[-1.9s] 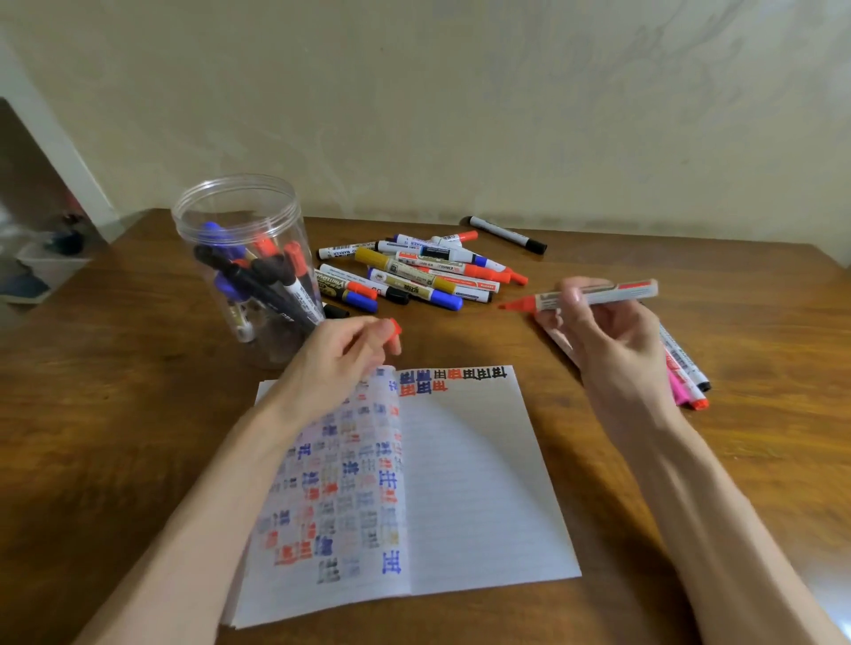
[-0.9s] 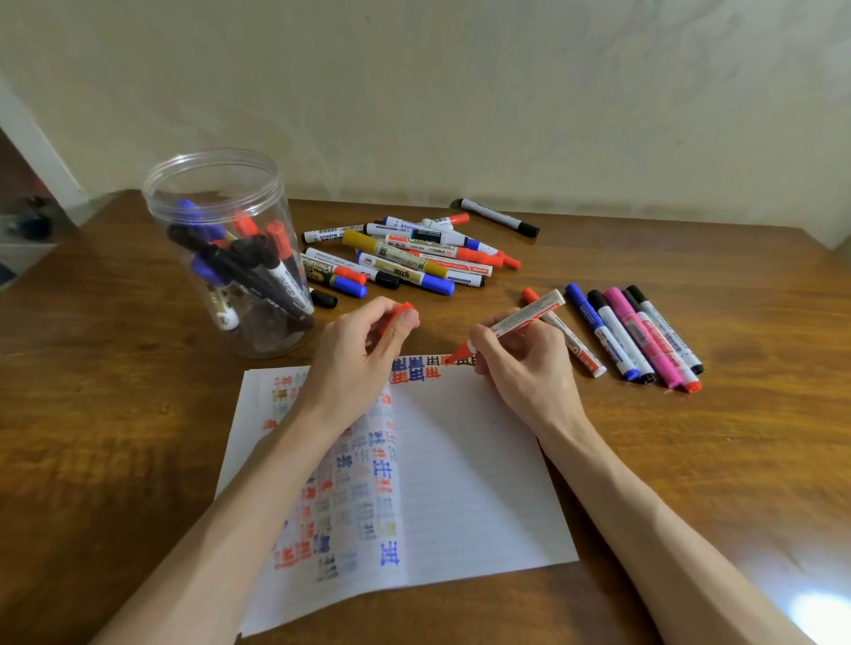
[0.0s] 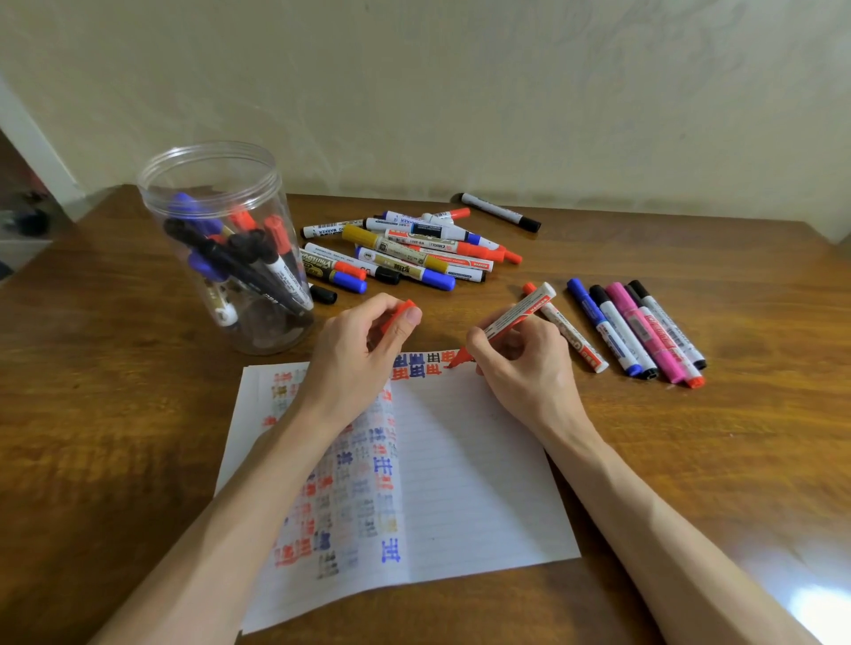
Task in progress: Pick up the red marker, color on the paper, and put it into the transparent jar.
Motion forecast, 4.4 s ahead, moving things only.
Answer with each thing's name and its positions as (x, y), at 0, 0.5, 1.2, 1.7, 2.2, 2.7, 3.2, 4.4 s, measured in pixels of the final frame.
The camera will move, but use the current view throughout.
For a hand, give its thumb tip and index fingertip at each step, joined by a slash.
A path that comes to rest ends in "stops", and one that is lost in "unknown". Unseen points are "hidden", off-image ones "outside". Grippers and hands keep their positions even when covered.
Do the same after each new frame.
left hand: (415, 308)/(414, 316) (416, 309)/(415, 317) (415, 309)/(414, 318) (416, 311)/(414, 306) (414, 313)/(413, 296) (415, 317)/(413, 297) (413, 310)/(416, 297) (431, 334)/(433, 310)
right hand: (471, 330)/(473, 339) (467, 334)/(472, 344) (475, 333)/(480, 341) (471, 328)/(473, 337) (468, 336)/(471, 344) (471, 335)/(475, 343) (477, 330)/(480, 336) (483, 309)/(481, 315)

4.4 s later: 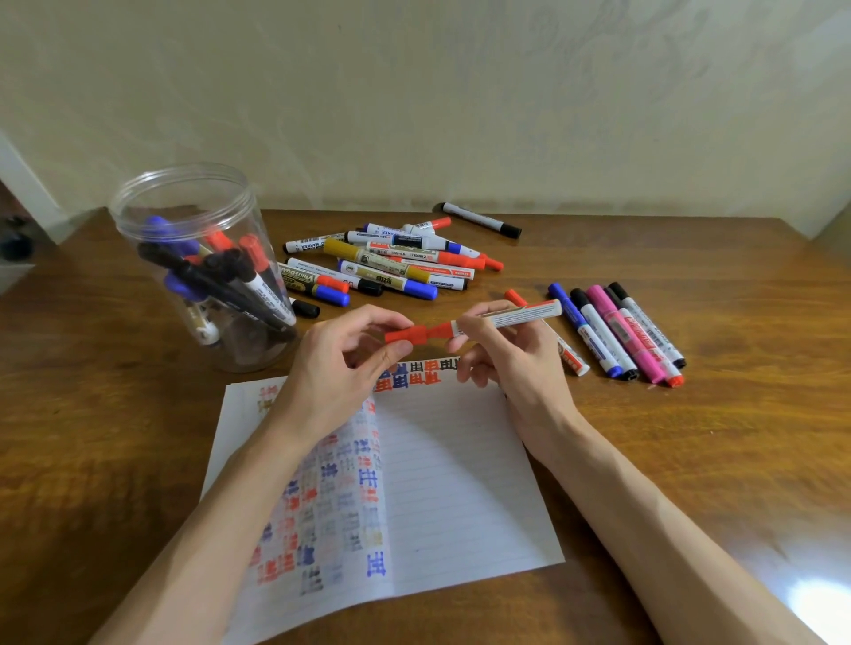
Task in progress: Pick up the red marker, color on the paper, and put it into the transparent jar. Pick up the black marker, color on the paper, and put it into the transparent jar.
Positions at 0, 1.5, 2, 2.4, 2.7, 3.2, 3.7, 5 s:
red-capped white marker: (485, 322) (434, 324) (265, 161) (144, 80) (134, 117) (225, 215) (214, 229) (214, 229)
black-capped whiteboard marker: (296, 307) (296, 307) (296, 307) (296, 307) (296, 307) (296, 307) (296, 307) (323, 306)
left hand: (410, 345)/(412, 321) (389, 318)/(390, 302) (233, 95)/(225, 64) (73, 3)/outside (93, 73)/(89, 33) (201, 162)/(180, 146) (221, 178)/(222, 218) (389, 326)/(382, 268)
right hand: (461, 318)/(460, 324) (452, 337)/(450, 317) (373, 420)/(373, 402) (349, 455)/(352, 433) (349, 458)/(354, 432) (351, 458)/(354, 430) (350, 455)/(352, 429) (408, 361)/(408, 371)

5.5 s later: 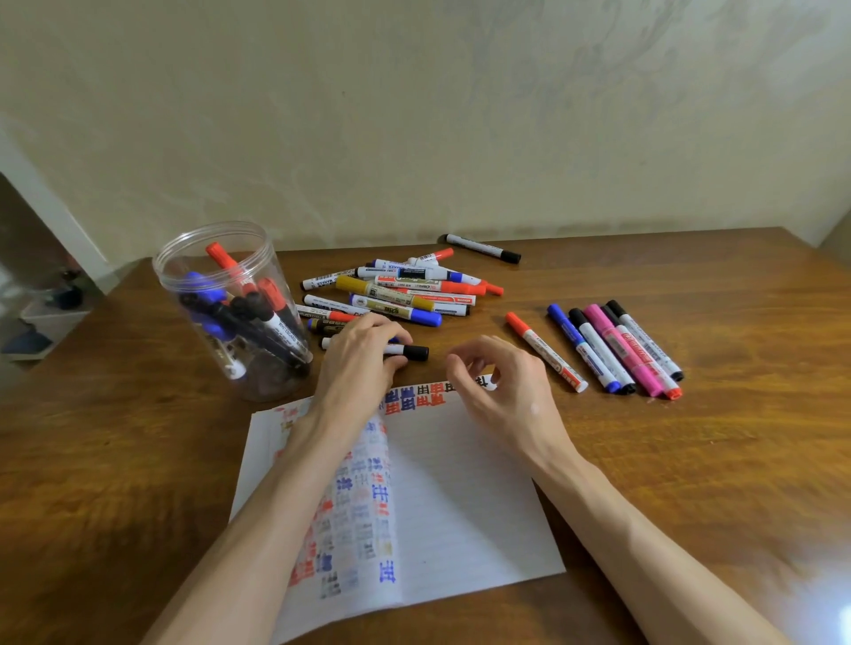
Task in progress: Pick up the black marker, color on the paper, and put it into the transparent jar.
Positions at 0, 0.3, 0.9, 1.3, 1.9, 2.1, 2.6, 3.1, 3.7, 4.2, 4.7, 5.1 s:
black-capped whiteboard marker: (380, 348) (409, 325) (476, 345) (480, 343) (477, 351) (540, 312) (504, 347) (501, 350) (506, 349) (503, 351) stops
left hand: (405, 354)/(408, 332) (432, 326)/(424, 307) (430, 375)/(435, 354) (428, 371)/(434, 400) (429, 376)/(428, 388) (389, 357)/(396, 380) (401, 377)/(407, 378) (406, 375)/(407, 377) (410, 381)/(409, 372) (405, 376)/(408, 365) stops
right hand: (450, 360)/(447, 362) (466, 362)/(460, 353) (461, 333)/(454, 367) (457, 339)/(451, 367) (450, 342)/(447, 378) (515, 305)/(508, 342) (461, 355)/(464, 364) (462, 361)/(464, 370) (466, 362)/(470, 369) (466, 365)/(470, 373) (468, 369)/(475, 377) (459, 363)/(464, 369)

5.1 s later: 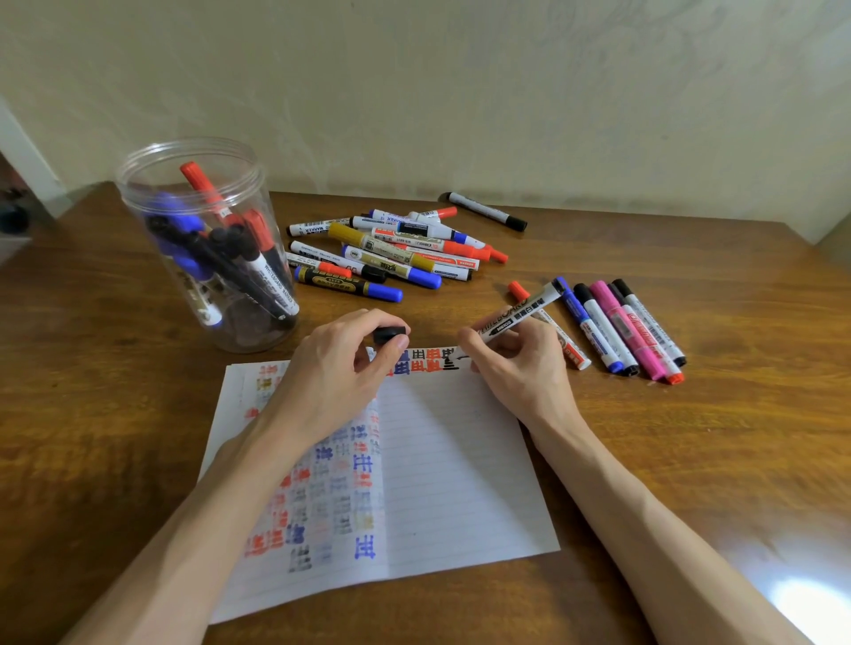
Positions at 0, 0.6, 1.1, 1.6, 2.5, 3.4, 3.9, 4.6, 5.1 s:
black-capped whiteboard marker: (508, 321) (504, 322) (511, 319) (518, 316) (511, 311) (462, 329) (459, 333) (409, 293) (251, 106)
left hand: (403, 338)/(407, 326) (403, 339)/(407, 327) (403, 339)/(407, 327) (403, 339)/(407, 324) (413, 350)/(412, 320) (403, 335)/(409, 312) (395, 338)/(406, 314) (370, 253)/(371, 246) (207, 16)/(208, 16)
right hand: (462, 328)/(467, 335) (463, 336)/(465, 343) (467, 332)/(470, 339) (474, 329)/(476, 335) (468, 314)/(468, 315) (487, 334)/(479, 328) (475, 336)/(469, 328) (435, 353)/(450, 286) (360, 446)/(355, 424)

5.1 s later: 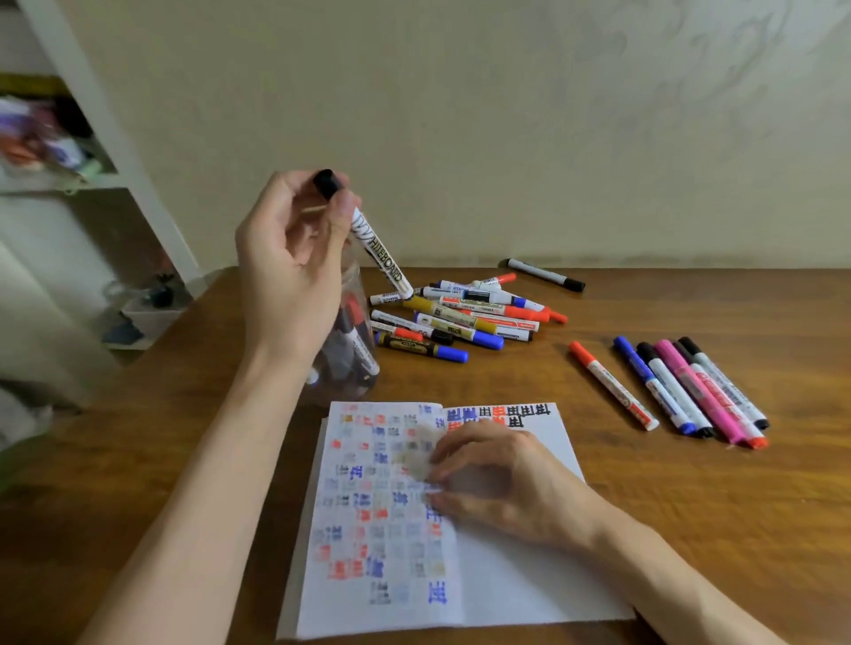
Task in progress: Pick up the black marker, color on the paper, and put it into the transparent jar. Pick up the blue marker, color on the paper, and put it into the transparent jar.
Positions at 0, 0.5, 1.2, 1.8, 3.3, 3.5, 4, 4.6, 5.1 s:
black-capped whiteboard marker: (364, 235) (299, 231) (339, 292) (348, 321) hidden hidden hidden hidden hidden
blue-capped black and gold marker: (419, 346) (419, 346) (419, 346) (419, 346) (505, 341) (536, 362) (587, 347) (589, 373) (578, 378)
left hand: (341, 185)/(339, 182) (272, 182)/(269, 162) (324, 246)/(314, 241) (355, 270)/(321, 288) (507, 324)/(489, 303) (500, 369)/(497, 346) (480, 386)/(480, 403) (462, 399)/(458, 408) (466, 394)/(460, 395)
right hand: (436, 496)/(431, 476) (433, 500)/(429, 475) (434, 501)/(430, 476) (433, 498)/(429, 474) (515, 368)/(498, 382) (548, 351)/(522, 373) (566, 338)/(556, 376) (555, 369)/(563, 376) (546, 380)/(554, 392)

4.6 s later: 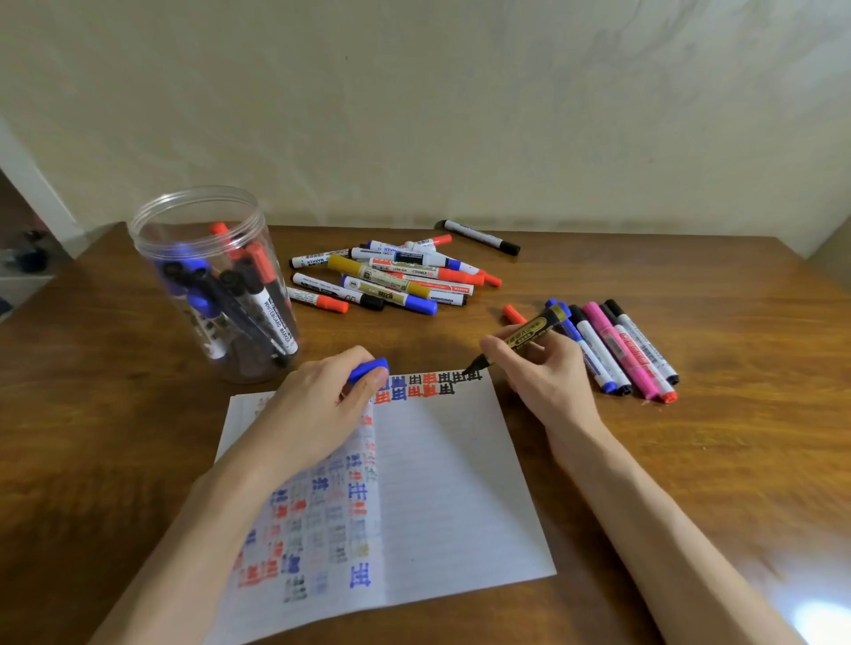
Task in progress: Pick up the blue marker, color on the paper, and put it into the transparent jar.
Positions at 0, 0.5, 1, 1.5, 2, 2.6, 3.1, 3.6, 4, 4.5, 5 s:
left hand: (387, 368)/(384, 377) (392, 362)/(387, 364) (393, 360)/(386, 364) (391, 360)/(386, 362) (390, 359)/(383, 362) (392, 359)/(385, 360) (391, 359)/(384, 362) (392, 359)/(384, 364) (391, 359)/(384, 362) (392, 359)/(385, 360) (409, 384)/(414, 350)
right hand: (485, 333)/(493, 340) (477, 345)/(485, 357) (473, 349)/(482, 361) (474, 350)/(482, 361) (478, 351)/(484, 362) (481, 349)/(490, 361) (473, 348)/(481, 359) (478, 346)/(488, 361) (485, 346)/(492, 362) (482, 353)/(490, 366) (481, 333)/(481, 335)

